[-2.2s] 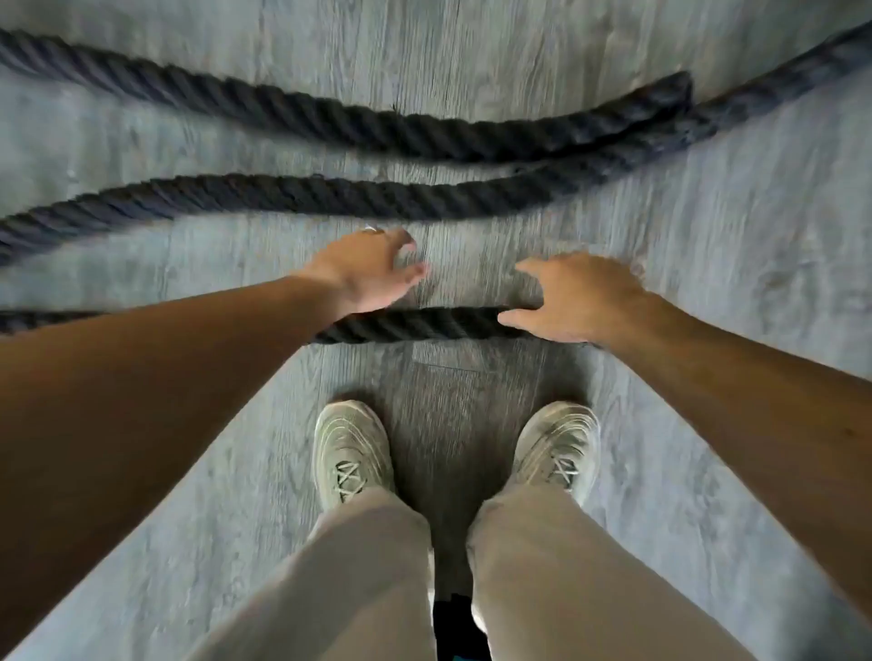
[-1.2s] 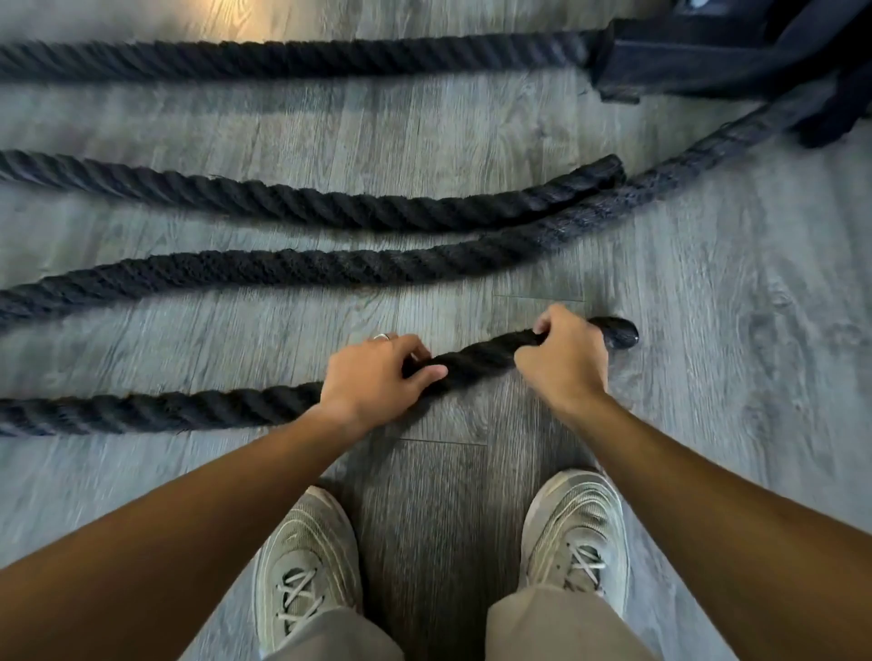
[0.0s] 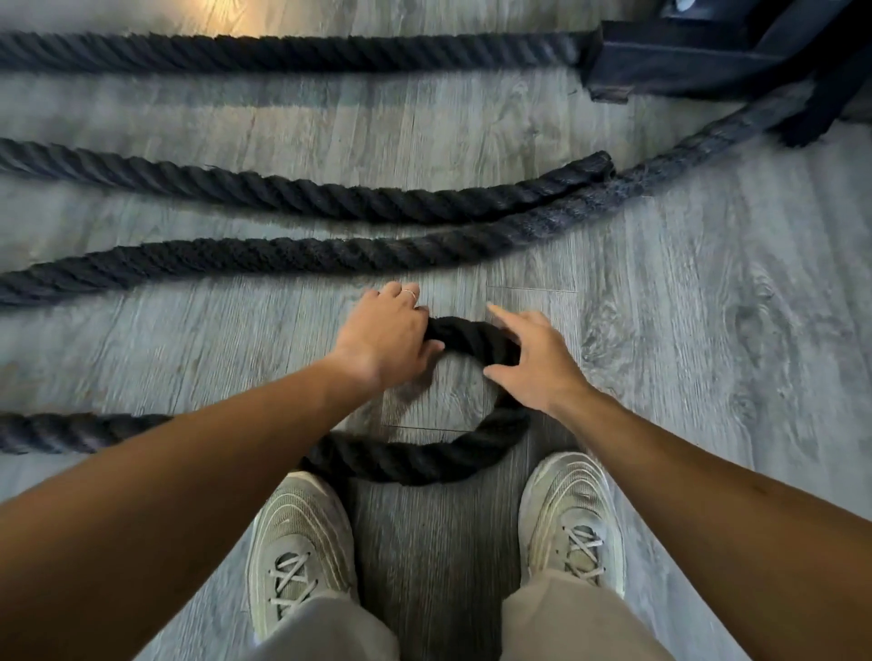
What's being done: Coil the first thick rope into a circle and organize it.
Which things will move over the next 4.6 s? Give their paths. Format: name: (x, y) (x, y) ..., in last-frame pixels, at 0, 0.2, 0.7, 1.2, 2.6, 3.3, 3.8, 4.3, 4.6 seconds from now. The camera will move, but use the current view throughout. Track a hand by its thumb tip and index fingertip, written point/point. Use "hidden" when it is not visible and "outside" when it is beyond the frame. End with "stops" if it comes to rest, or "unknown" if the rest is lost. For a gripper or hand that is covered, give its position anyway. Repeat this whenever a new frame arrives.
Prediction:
thick black battle rope (first): (470, 450) (475, 430) (480, 323) (436, 385) (439, 375) (441, 403) (442, 397) (456, 412) (432, 407)
left hand: (442, 340)/(413, 319) (443, 327)/(413, 309) (421, 330)/(403, 360) (442, 296)/(414, 263) (406, 344)/(392, 284) (398, 332)/(352, 368) (414, 313)/(408, 264) (409, 341)/(395, 291) (436, 358)/(444, 263)
right hand: (485, 369)/(487, 306) (482, 338)/(511, 303) (392, 399)/(494, 324) (413, 398)/(480, 300) (468, 367)/(503, 331) (433, 376)/(531, 354) (451, 360)/(492, 274) (465, 387)/(544, 341) (433, 374)/(484, 304)

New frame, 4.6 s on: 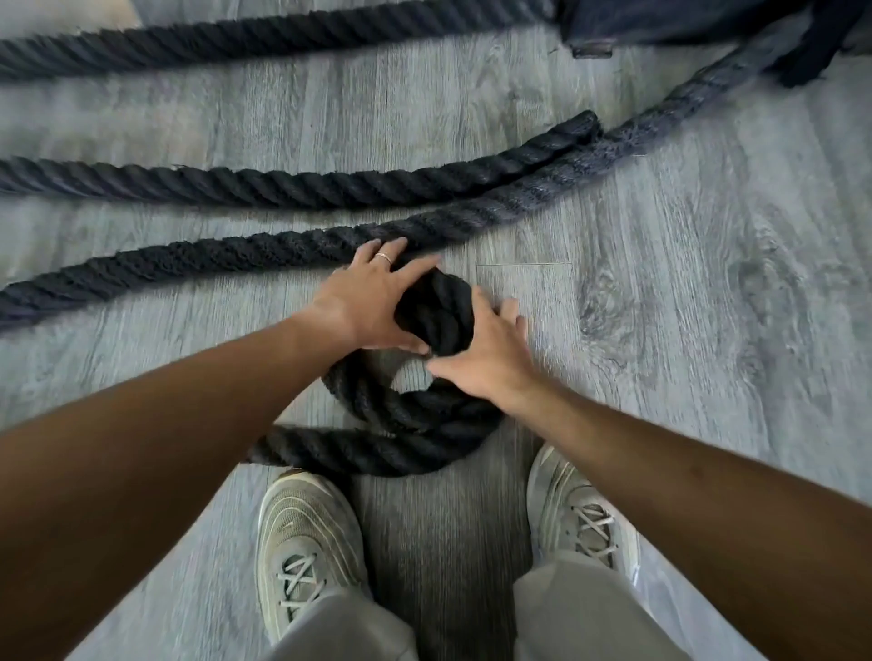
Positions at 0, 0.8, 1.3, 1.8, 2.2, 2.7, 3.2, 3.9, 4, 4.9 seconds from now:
thick black battle rope (first): (429, 395) (444, 405) (441, 411) (443, 396) (439, 382) (467, 390) (469, 381) (469, 375) (470, 380) (468, 391)
left hand: (429, 344)/(429, 245) (421, 336)/(347, 295) (440, 318)/(414, 243) (425, 348)/(348, 328) (416, 315)/(389, 244) (427, 350)/(338, 333) (432, 313)/(413, 251) (411, 324)/(338, 301) (418, 296)/(362, 248) (363, 278)/(346, 257)
right hand: (427, 361)/(474, 284) (458, 309)/(490, 254) (469, 353)/(525, 282) (466, 362)/(533, 281) (474, 350)/(505, 262) (512, 348)/(585, 302) (523, 354)/(600, 331) (516, 352)/(592, 326) (518, 352)/(592, 324) (556, 337)/(594, 320)

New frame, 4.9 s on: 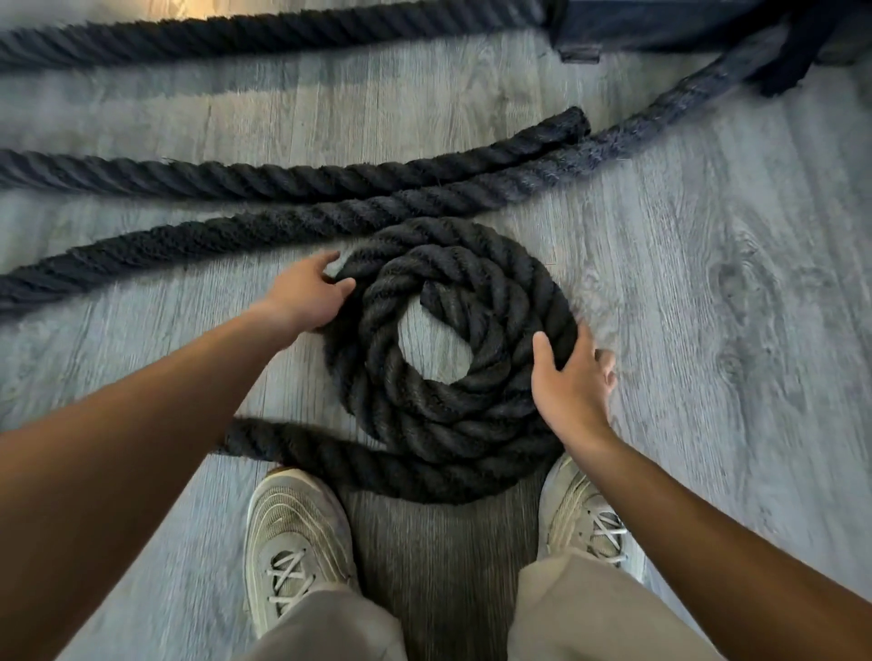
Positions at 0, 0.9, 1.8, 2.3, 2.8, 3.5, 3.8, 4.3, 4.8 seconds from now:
thick black battle rope (first): (456, 388) (443, 383) (448, 383) (448, 385) (443, 374) (436, 353) (433, 348) (436, 342) (441, 334)
left hand: (354, 277)/(336, 256) (335, 273)/(335, 260) (345, 278)/(342, 265) (352, 376)/(321, 350) (339, 281)/(327, 256) (314, 300)/(278, 282) (318, 277)/(303, 244) (328, 360)/(282, 316) (313, 290)/(291, 258)
right hand: (542, 336)/(580, 319) (556, 336)/(571, 335) (563, 340)/(580, 331) (530, 241)/(537, 227) (563, 341)/(580, 331) (553, 302)/(563, 285) (559, 332)/(574, 315) (540, 244)/(548, 228) (570, 310)/(580, 299)

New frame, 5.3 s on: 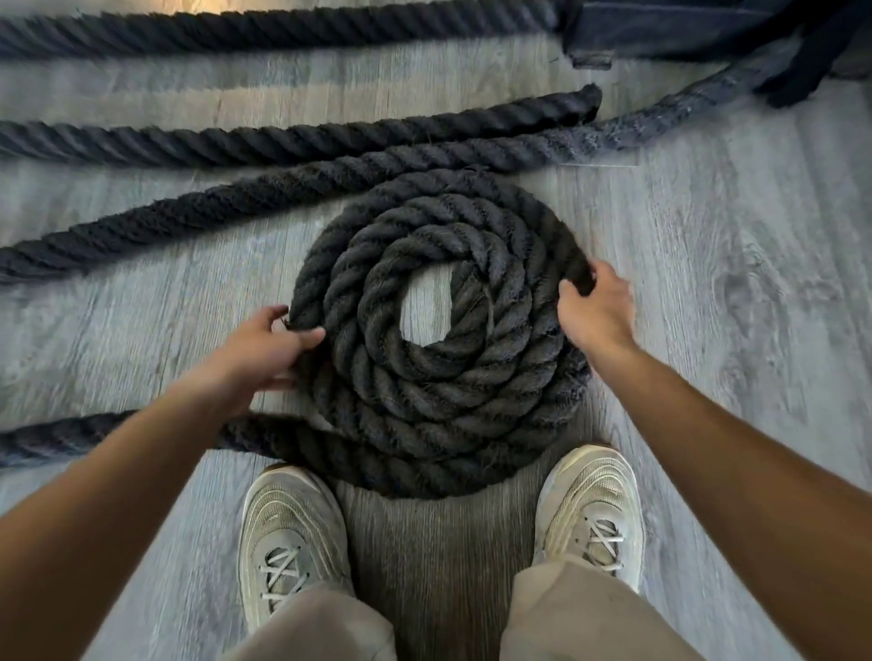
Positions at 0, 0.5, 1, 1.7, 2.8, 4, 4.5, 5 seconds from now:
thick black battle rope (first): (447, 348) (444, 337) (446, 346) (438, 342) (447, 342) (438, 334) (436, 307) (437, 305)
left hand: (325, 330)/(300, 306) (323, 307)/(294, 255) (325, 303)/(288, 258) (307, 337)/(273, 321) (297, 285)/(265, 250) (306, 262)/(289, 235) (355, 371)/(285, 325) (284, 267)/(260, 229)
right hand: (565, 278)/(584, 263) (571, 284)/(585, 264) (573, 316)/(593, 291) (566, 246)/(580, 238) (587, 316)/(619, 287) (556, 366)/(596, 340) (566, 220)/(582, 218) (576, 346)/(601, 333)

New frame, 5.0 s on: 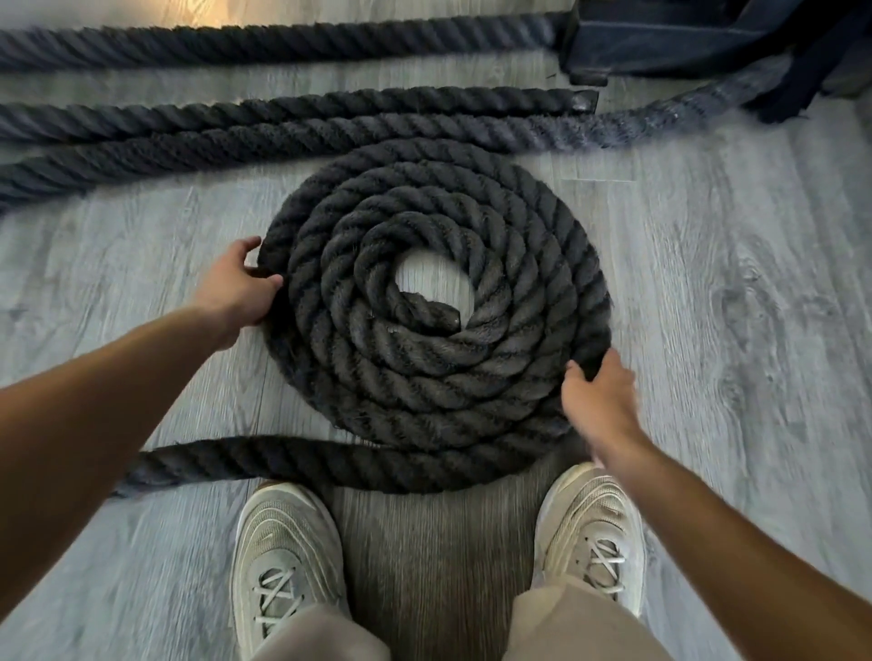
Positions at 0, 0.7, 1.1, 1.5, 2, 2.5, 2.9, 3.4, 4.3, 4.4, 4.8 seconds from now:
thick black battle rope (first): (436, 319) (437, 310) (435, 310) (434, 311) (441, 309) (489, 307) (500, 304) (501, 298) (509, 276) stops
left hand: (282, 281)/(259, 243) (276, 279)/(247, 249) (286, 319)/(250, 274) (277, 318)/(243, 305) (290, 299)/(250, 251) (352, 278)/(290, 249) (355, 293)/(320, 246) (432, 377)/(389, 300) (459, 396)/(453, 315) (445, 392)/(446, 306) (426, 378)/(436, 291)
right hand: (576, 361)/(600, 347) (576, 350)/(618, 332) (582, 310)/(602, 294) (569, 313)/(614, 293) (555, 385)/(606, 360) (643, 329)/(679, 321) (623, 355)/(675, 370) (663, 330)/(707, 335) (680, 297)/(721, 295) (689, 333)/(713, 326) (589, 363)/(684, 366)

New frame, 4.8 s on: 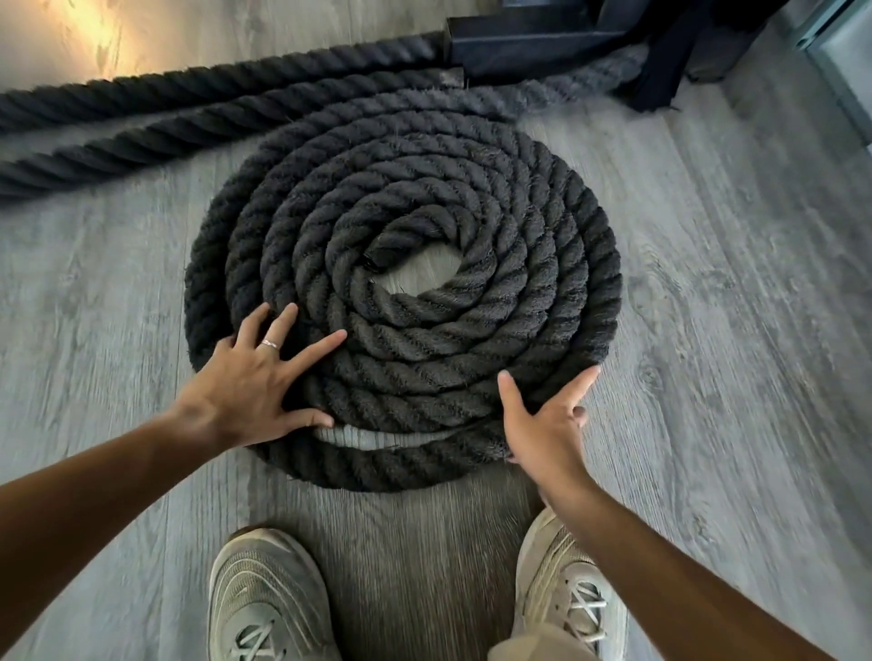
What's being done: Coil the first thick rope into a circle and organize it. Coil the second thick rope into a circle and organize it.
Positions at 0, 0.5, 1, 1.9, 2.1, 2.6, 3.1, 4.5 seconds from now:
thick black battle rope (first): (409, 297) (456, 297) (475, 297) (565, 290) (585, 285) (684, 279) (698, 255) (583, 107)
thick black battle rope (second): (238, 117) (238, 117) (238, 117) (238, 117) (238, 117) (238, 117) (238, 117) (190, 154)
left hand: (337, 417)/(338, 325) (429, 428)/(414, 346) (306, 301)/(275, 286) (396, 286)/(366, 260) (439, 316)/(414, 302) (512, 300)/(488, 275) (605, 347)/(563, 300) (264, 149)/(242, 105)
right hand: (499, 373)/(594, 360) (576, 330)/(669, 297) (588, 376)/(661, 380) (656, 403)/(719, 407) (699, 380)/(751, 373) (667, 412)/(757, 427) (724, 375)/(806, 377) (396, 139)/(391, 91)

